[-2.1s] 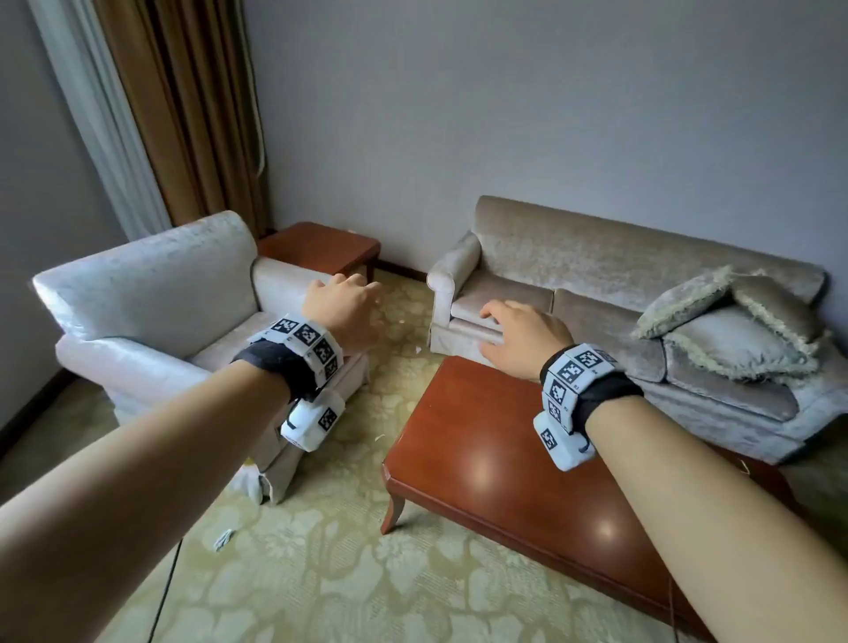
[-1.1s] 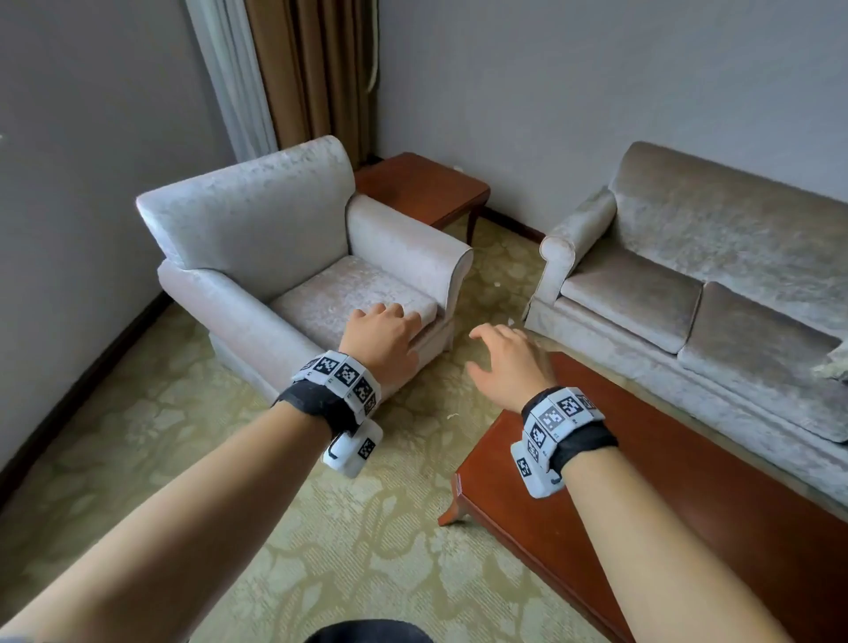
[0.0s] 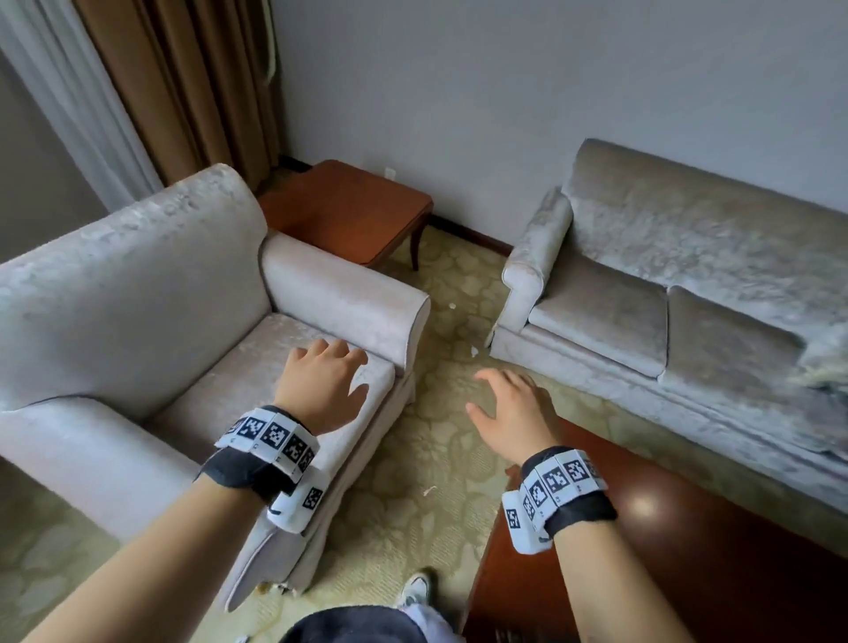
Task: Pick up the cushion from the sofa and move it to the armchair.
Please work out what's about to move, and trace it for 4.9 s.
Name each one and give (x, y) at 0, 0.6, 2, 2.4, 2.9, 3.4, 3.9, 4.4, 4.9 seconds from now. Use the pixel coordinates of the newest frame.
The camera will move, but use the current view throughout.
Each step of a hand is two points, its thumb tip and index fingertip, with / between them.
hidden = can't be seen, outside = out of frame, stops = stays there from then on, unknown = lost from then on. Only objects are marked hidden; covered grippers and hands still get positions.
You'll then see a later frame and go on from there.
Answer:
taupe fringed velvet cushion: (828, 367) (828, 367) (828, 367) (828, 367) (828, 367) (828, 367) (828, 367) (828, 367) outside
left hand: (368, 385)/(361, 362) (436, 268)/(429, 254) (734, 212)/(734, 208) outside outside outside outside outside/(827, 333) outside/(821, 338)
right hand: (470, 404)/(475, 380) (505, 279)/(508, 266) (776, 240)/(789, 239) outside outside outside outside outside outside

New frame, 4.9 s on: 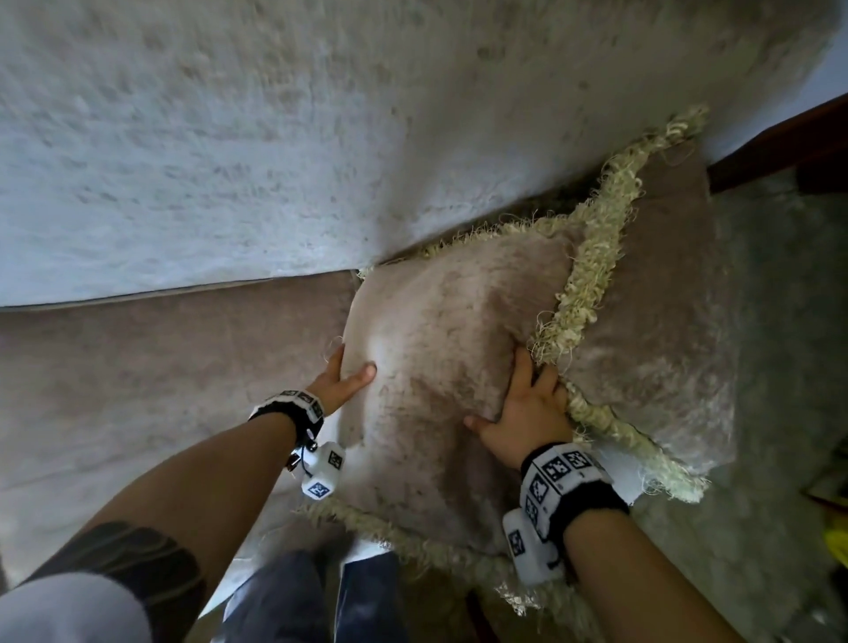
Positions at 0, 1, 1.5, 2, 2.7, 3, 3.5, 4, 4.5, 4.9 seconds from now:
taupe fringed velvet cushion: (448, 391) (289, 438) (283, 433) (281, 469) hidden hidden hidden hidden hidden hidden
left hand: (383, 363)/(348, 336) (218, 456)/(136, 433) (225, 441)/(137, 401) (210, 497)/(115, 453) unknown
right hand: (466, 419)/(523, 349) (393, 438)/(415, 391) (329, 431)/(392, 354) (344, 459)/(382, 384) outside unknown

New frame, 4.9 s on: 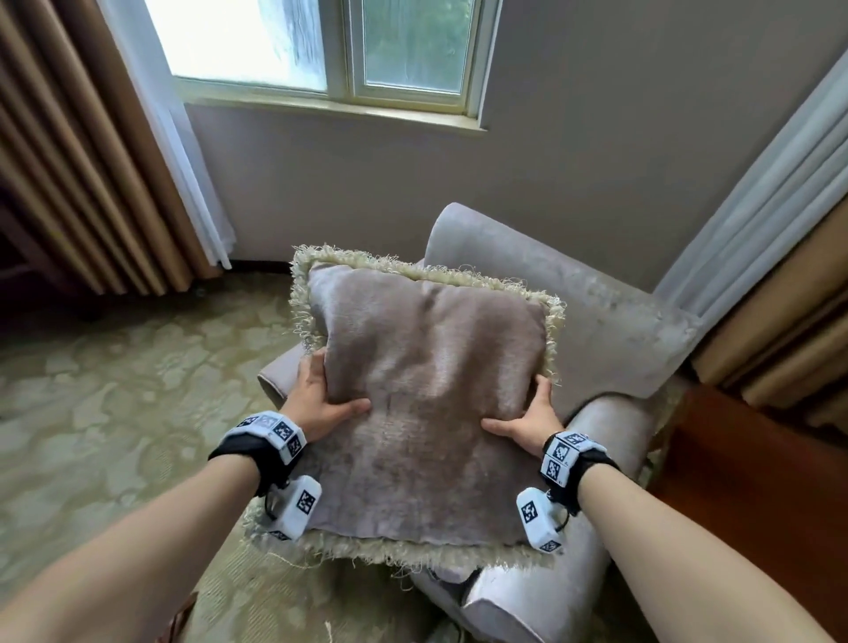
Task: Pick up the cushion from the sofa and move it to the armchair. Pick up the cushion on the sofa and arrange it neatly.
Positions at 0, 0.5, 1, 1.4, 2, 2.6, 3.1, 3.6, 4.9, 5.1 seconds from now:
taupe fringed velvet cushion: (421, 404) (493, 333) (501, 299) (508, 311) (494, 312) (494, 312) (494, 312) hidden hidden hidden
left hand: (371, 402)/(333, 352) (451, 324)/(429, 283) (470, 288)/(461, 268) (463, 323)/(450, 307) (468, 323)/(464, 320) (590, 421)/(597, 413) outside unknown
right hand: (478, 423)/(528, 375) (530, 356)/(577, 337) (525, 342)/(572, 341) (523, 358)/(564, 358) (529, 364)/(553, 366) (638, 534)/(673, 544) outside unknown

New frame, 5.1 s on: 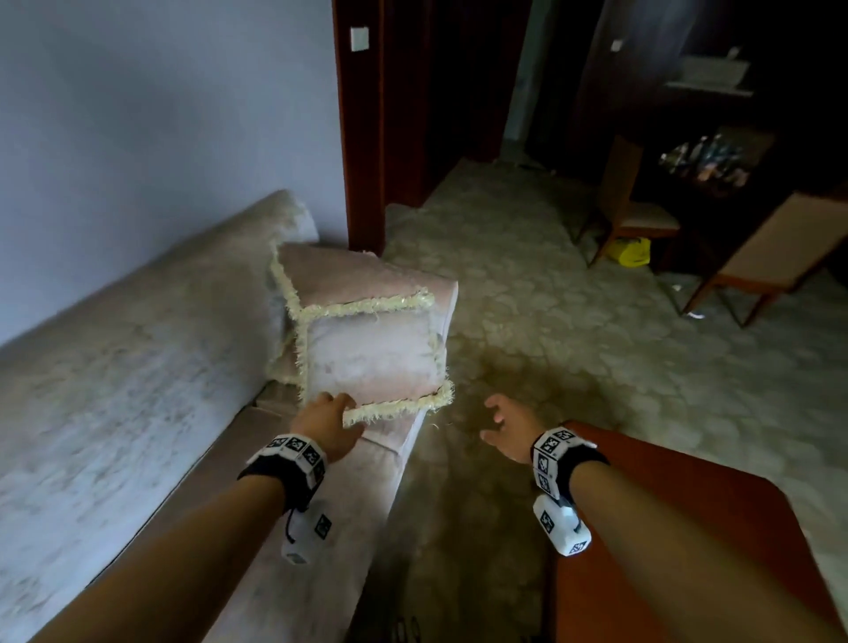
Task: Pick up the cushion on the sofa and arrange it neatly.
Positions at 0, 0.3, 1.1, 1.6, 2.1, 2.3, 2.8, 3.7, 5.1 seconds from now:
taupe fringed velvet cushion: (347, 278) (347, 278) (347, 278) (350, 270) (347, 284) (348, 282) (342, 271) (145, 383) outside
left hand: (365, 423)/(354, 407) (400, 360)/(390, 349) (341, 267)/(328, 268) (326, 254)/(301, 254) (331, 284)/(291, 273) (333, 281)/(292, 268) (331, 270)/(292, 265) (183, 424)/(24, 459) unknown
right hand: (482, 433)/(487, 405) (496, 379)/(500, 361) (415, 259)/(415, 255) (391, 249)/(396, 249) (371, 259)/(383, 268) (372, 263)/(382, 269) (370, 262)/(371, 259) (215, 347)/(178, 310) outside

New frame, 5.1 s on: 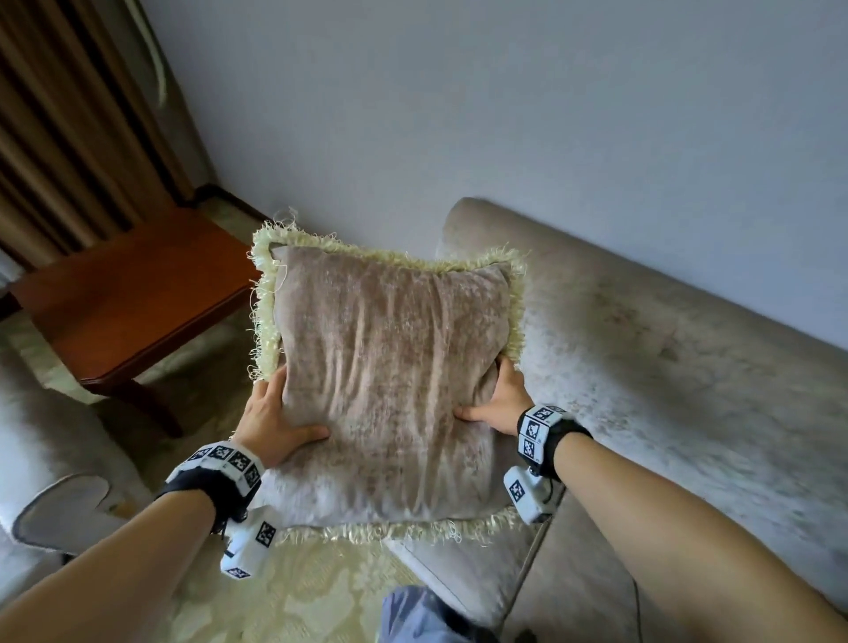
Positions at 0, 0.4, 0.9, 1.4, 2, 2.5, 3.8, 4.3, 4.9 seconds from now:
taupe fringed velvet cushion: (391, 387) (430, 347) (526, 345) (523, 369) (511, 364) stops
left hand: (332, 433)/(289, 364) (381, 353)/(355, 299) (472, 335)/(460, 287) (459, 354)/(448, 332) (456, 359)/(455, 351) (550, 409)/(556, 398) outside outside outside
right hand: (447, 409)/(494, 354) (475, 362)/(522, 333) (552, 370)/(610, 362) (543, 394)/(588, 400) (545, 399)/(567, 402) (637, 527)/(658, 531) outside outside outside

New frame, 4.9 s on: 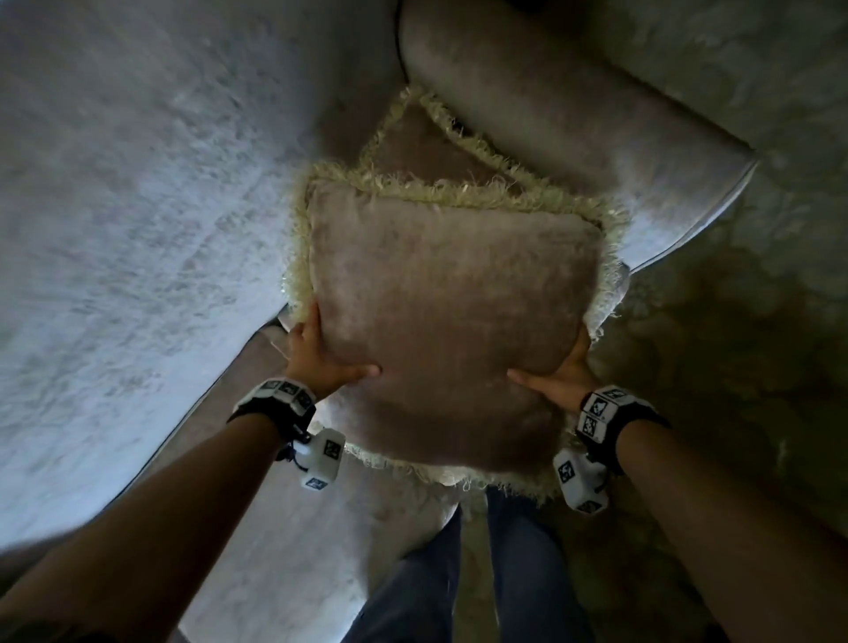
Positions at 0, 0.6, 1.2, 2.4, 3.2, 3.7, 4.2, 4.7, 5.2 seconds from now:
taupe fringed velvet cushion: (448, 331) (422, 359) (225, 359) (127, 401) (117, 428) stops
taupe fringed velvet cushion: (431, 152) (431, 152) (431, 152) (431, 152) (431, 152) (431, 152) (431, 152) (431, 152) (468, 310)
left hand: (380, 366)/(309, 296) (322, 402)/(279, 321) (65, 502)/outside (62, 532)/outside (50, 589)/(11, 587) (220, 511)/(202, 483) (328, 348)/(309, 335) (370, 315)/(339, 318) (407, 287)/(331, 309)
right hand: (507, 376)/(579, 320) (477, 391)/(552, 323) (255, 369)/(296, 250) (117, 429)/(141, 348) (186, 433)/(180, 388) (313, 380)/(309, 341) (460, 228)/(466, 198) (474, 203)/(486, 162) (459, 222)/(460, 165)

